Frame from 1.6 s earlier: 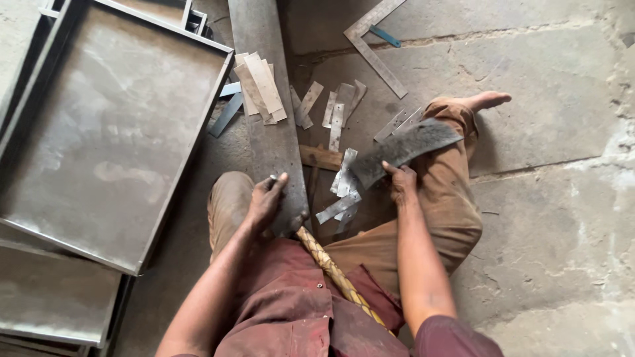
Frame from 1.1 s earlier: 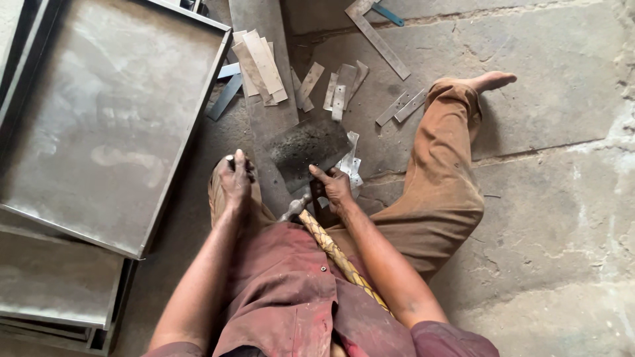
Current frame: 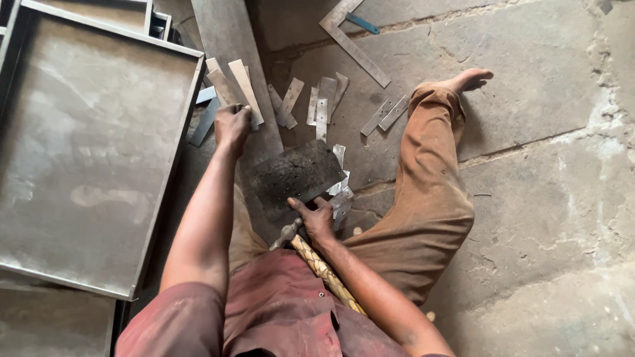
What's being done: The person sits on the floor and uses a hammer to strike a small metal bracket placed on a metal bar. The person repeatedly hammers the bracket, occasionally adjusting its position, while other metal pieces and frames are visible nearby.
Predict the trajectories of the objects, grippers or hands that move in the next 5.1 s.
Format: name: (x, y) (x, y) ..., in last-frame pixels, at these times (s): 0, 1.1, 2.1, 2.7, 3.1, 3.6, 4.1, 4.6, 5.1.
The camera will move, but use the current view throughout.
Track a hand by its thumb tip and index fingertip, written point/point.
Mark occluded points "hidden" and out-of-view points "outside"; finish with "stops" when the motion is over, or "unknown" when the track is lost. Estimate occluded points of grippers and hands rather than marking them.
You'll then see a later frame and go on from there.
ball-peen hammer with yellow patterned handle: (319, 268) (319, 268) (319, 268) (319, 268) (315, 278) (318, 244) (289, 251) (301, 238) (304, 247)
dark pitted curved metal plate: (296, 178) (292, 167) (283, 164) stops
small flat metal bracket strip: (225, 89) (246, 190) (258, 203) (248, 211) (249, 216) (242, 216) (239, 218) stops
small steel punch: hidden hidden (238, 202) (254, 193) (255, 197) (265, 198) (263, 195) (262, 192) (266, 199)
left hand: (249, 103)/(248, 110) (256, 188)/(254, 172) (253, 198)/(238, 203) (268, 188)/(268, 185) (270, 194)/(268, 192) (275, 193)/(272, 188) (275, 199)/(272, 191) stops
right hand: (291, 199)/(296, 199) (279, 200)/(293, 200) (283, 195)/(288, 194) (280, 197)/(286, 196) (312, 273)/(329, 257) (337, 259)/(343, 231) (332, 252)/(335, 240) (336, 244)/(338, 229) (331, 250)/(341, 249)

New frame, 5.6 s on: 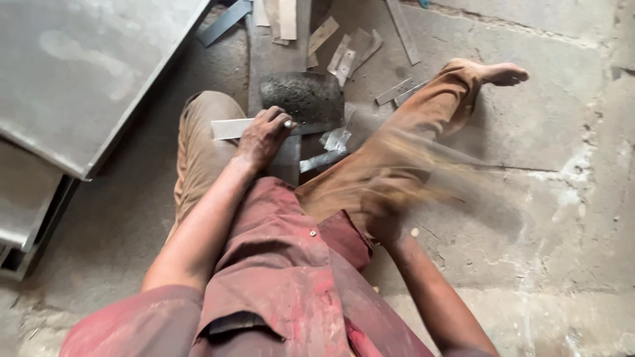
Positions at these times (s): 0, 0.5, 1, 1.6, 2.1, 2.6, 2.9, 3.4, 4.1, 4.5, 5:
ball-peen hammer with yellow patterned handle: (432, 174) (401, 135) (327, 167) (329, 193) (329, 193) (329, 193) (329, 193) (329, 193) (329, 193) (354, 153) (328, 158)
small flat metal bracket strip: (250, 127) (246, 122) (246, 125) (249, 124) (263, 123) (280, 120) (284, 123) (282, 121) (283, 120) (276, 121) (272, 122)
small steel punch: (288, 125) (267, 110) (261, 110) (266, 108) (251, 119) (262, 115) (269, 113) (269, 109) (276, 120) (275, 116) hidden
left hand: (293, 127)/(288, 121) (280, 111)/(277, 109) (273, 105)/(271, 107) (269, 132)/(265, 113) (259, 129)/(255, 123) (286, 130)/(286, 120) (279, 112)/(275, 112) (285, 107)/(283, 108) (293, 116)/(289, 113) (289, 115)/(286, 113) (288, 125)/(289, 114)
right hand: (346, 187)/(353, 182) (380, 173)/(377, 184) (338, 202)/(346, 196) (316, 140)/(317, 157) (315, 119)/(316, 122) (323, 116)/(313, 122) (309, 115)/(308, 121) (314, 115)/(306, 123) (311, 142)/(319, 152) (340, 177)/(348, 151) (336, 181)/(347, 171)

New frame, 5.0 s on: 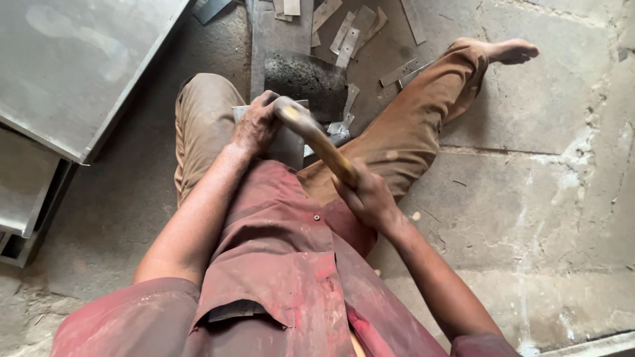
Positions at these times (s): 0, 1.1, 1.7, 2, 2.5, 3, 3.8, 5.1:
ball-peen hammer with yellow patterned handle: (327, 154) (331, 140) (351, 159) (331, 187) (458, 126) (350, 162) (323, 192) (323, 192)
small flat metal bracket strip: (270, 111) (267, 111) (267, 110) (273, 109) (266, 113) (265, 113) (279, 107) (285, 102)
small steel punch: hidden (274, 112) (241, 89) (255, 99) (274, 114) (241, 91) (266, 112) (272, 105)
left hand: (287, 115)/(288, 104) (285, 115)/(282, 108) (256, 89)/(261, 99) (271, 97)/(267, 98) (285, 115)/(280, 108) (255, 88)/(262, 99) (273, 112)/(269, 106) (282, 113)/(272, 110)
right hand: (334, 178)/(345, 168) (337, 162)/(346, 159) (352, 189)/(352, 185) (334, 202)/(341, 215) (404, 188)/(394, 179) (350, 194)/(355, 195) (313, 112)/(309, 117) (318, 116)/(315, 121)

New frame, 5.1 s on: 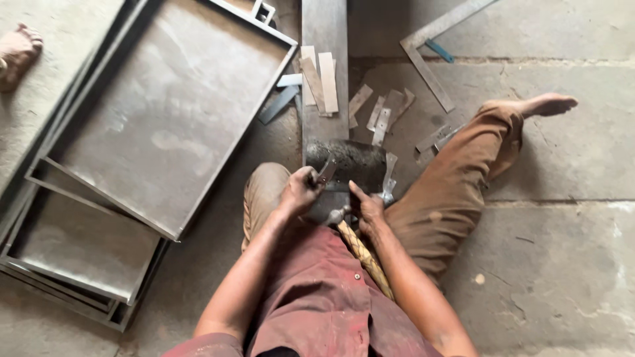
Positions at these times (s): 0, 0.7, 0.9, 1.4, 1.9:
small steel punch: (312, 179) (311, 180) (311, 180) (302, 171) (305, 155)
left hand: (320, 185)/(312, 184) (316, 194)/(318, 182) (315, 181)/(312, 174) (313, 179)/(299, 173) (316, 177)/(307, 162)
right hand: (352, 185)/(351, 189) (356, 182)/(363, 199) (342, 186)/(353, 194) (339, 186)/(348, 195) (352, 188)/(359, 197)

